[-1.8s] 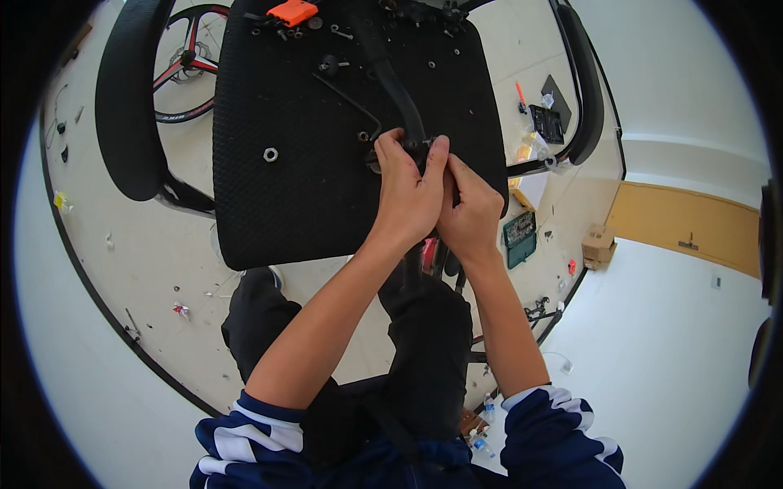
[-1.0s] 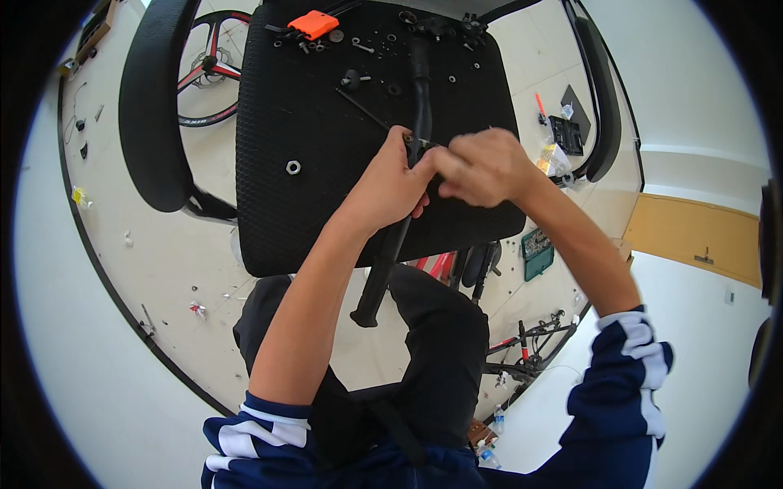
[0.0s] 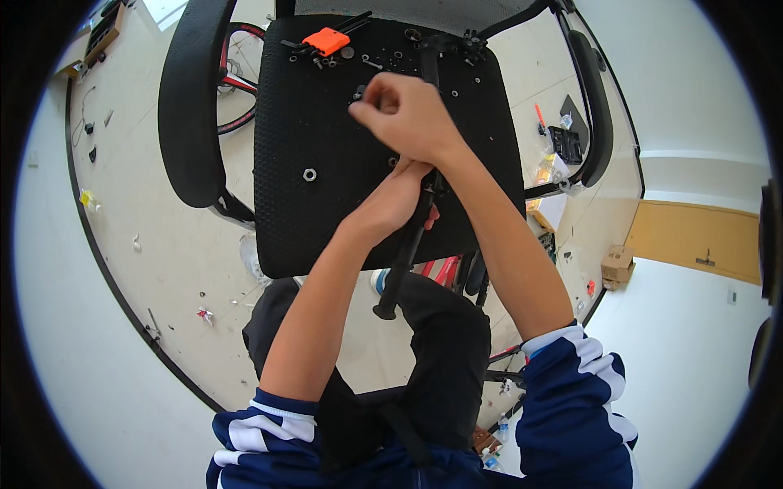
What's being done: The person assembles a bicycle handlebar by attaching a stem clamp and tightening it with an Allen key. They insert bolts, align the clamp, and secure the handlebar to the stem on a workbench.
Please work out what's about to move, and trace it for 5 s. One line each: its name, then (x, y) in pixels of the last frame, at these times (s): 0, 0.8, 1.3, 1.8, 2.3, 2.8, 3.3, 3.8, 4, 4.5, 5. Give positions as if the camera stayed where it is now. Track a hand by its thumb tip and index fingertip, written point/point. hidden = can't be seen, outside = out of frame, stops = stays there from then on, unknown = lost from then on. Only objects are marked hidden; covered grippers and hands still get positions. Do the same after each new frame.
black bicycle handlebar with stem clamp: (429, 181) (446, 188) (446, 191) (444, 184) (446, 173) (454, 169) (459, 170) (457, 168) (456, 168) (451, 180) (435, 174)
black Allen key: (464, 195) (465, 225) (472, 206) (479, 187) (494, 140) (480, 132) (482, 131) (466, 123) (461, 124) hidden hidden
left hand: (428, 153)/(438, 170) (452, 161)/(454, 171) (459, 176)/(455, 169) (449, 154)/(454, 165) (451, 174)/(453, 159) (446, 170)/(447, 150) (452, 174)/(452, 148) (457, 172)/(454, 148) (456, 174)/(452, 147) (451, 187)/(448, 175) (364, 148)/(362, 146)
right hand: (357, 111)/(370, 109) (421, 301)/(428, 289) (441, 140)/(420, 120) (492, 194)/(486, 182) (487, 131)/(480, 146) (465, 131)/(465, 155) (467, 128)/(471, 149) (453, 128)/(463, 146) (446, 133)/(457, 144) (409, 104)/(421, 134) (372, 192)/(383, 205)

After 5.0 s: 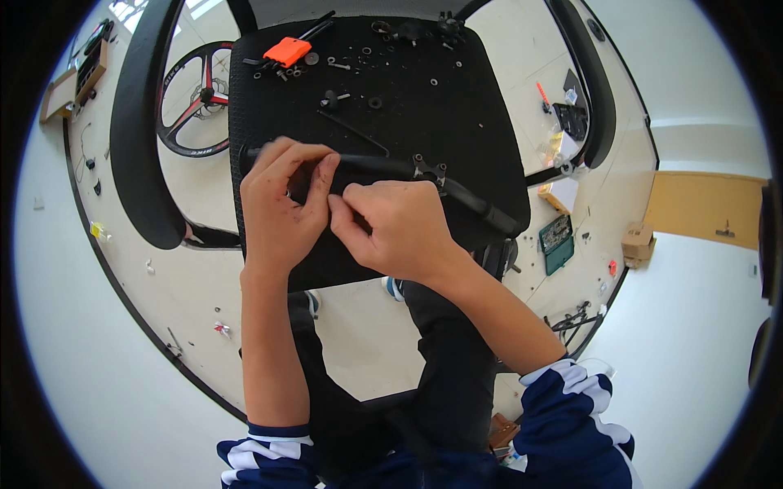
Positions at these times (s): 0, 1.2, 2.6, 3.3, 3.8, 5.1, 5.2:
black bicycle handlebar with stem clamp: (410, 174) (407, 164) (408, 149) stops
black Allen key: hidden (450, 137) (412, 117) (465, 142) (409, 116) (466, 132) (468, 131)
left hand: (330, 158)/(328, 155) (312, 132)/(306, 164) (315, 132)/(313, 165) (322, 132)/(317, 163) stops
right hand: (340, 203)/(355, 215) (446, 126)/(426, 107) (413, 106)/(390, 77) (471, 167)/(414, 89) (400, 103)/(368, 60) (496, 158)/(433, 81) (499, 149)/(434, 79)

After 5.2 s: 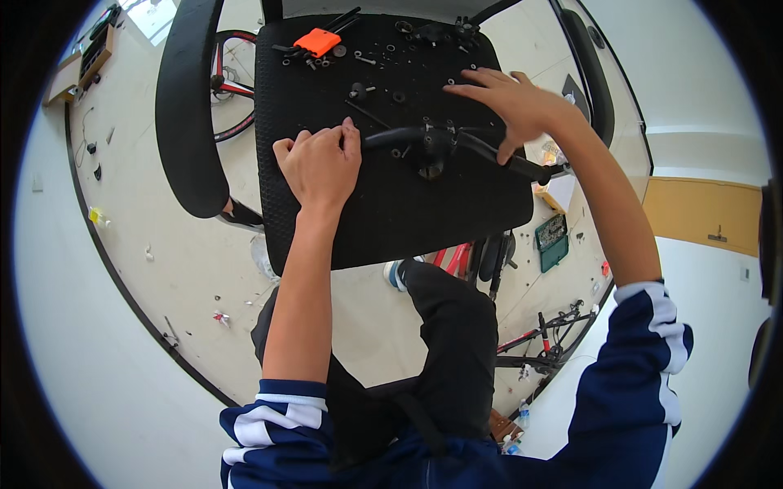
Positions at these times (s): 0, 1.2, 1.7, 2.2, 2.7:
black Allen key: (481, 130) (457, 112) (477, 142) (446, 130) (413, 118)
right hand: (509, 147)/(454, 79) (456, 94)/(414, 54) (492, 172)/(440, 94) (370, 134)/(333, 70) (468, 108)/(464, 77)

